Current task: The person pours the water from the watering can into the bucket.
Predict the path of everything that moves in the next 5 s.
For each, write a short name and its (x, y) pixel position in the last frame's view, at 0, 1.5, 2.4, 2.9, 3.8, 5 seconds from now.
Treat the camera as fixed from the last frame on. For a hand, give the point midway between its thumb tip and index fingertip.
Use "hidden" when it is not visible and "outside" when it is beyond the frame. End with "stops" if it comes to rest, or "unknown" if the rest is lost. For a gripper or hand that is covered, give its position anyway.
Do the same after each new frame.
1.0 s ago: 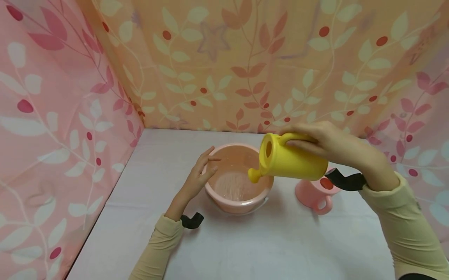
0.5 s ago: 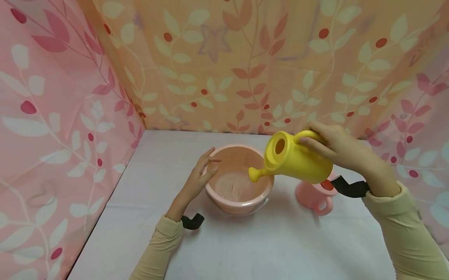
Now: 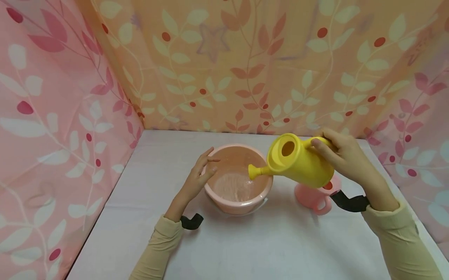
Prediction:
yellow watering can: (300, 160) (301, 171) (303, 169) (310, 161) (332, 144) (359, 138)
right hand: (315, 147) (330, 162) (335, 165) (344, 160) (370, 147) (389, 146)

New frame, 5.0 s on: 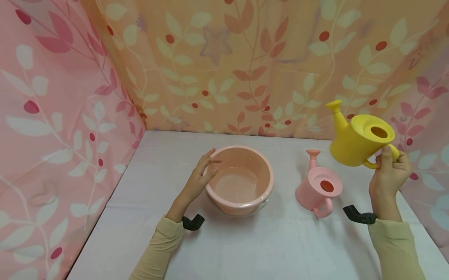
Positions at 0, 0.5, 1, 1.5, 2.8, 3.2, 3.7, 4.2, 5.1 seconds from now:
yellow watering can: (361, 140) (360, 145) (356, 150) (354, 153) (352, 158) stops
right hand: (390, 149) (386, 150) (382, 152) (378, 156) (374, 164) (373, 162) (372, 164) (372, 164) (374, 170)

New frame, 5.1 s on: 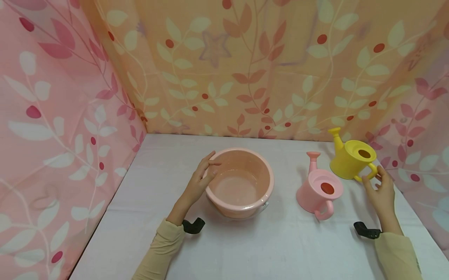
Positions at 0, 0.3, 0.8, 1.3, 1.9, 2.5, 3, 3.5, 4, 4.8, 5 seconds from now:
right hand: (375, 172) (374, 173) (370, 175) (365, 179) (357, 181) (345, 186) (348, 192) (344, 198) (333, 205) (327, 207) (328, 207)

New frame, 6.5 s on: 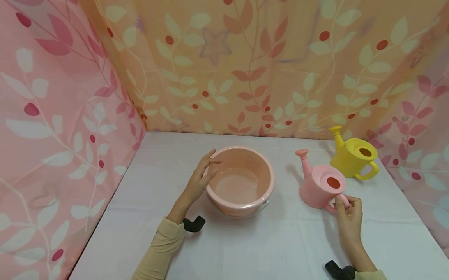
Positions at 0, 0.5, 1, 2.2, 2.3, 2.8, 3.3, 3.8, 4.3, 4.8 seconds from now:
pink watering can: (322, 187) (322, 187) (322, 186) (322, 176) (322, 175) (318, 174) (314, 175) (309, 179) (307, 179) (306, 177)
right hand: (341, 197) (343, 196) (344, 193) (346, 184) (346, 182) (344, 177) (341, 177) (336, 179) (333, 178) (331, 174)

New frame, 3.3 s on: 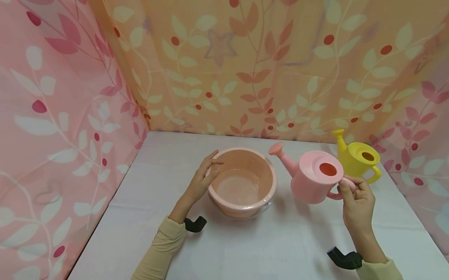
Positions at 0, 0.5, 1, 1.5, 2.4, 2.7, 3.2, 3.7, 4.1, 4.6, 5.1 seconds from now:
right hand: (344, 180) (338, 182) (335, 181) (334, 177) (332, 173) stops

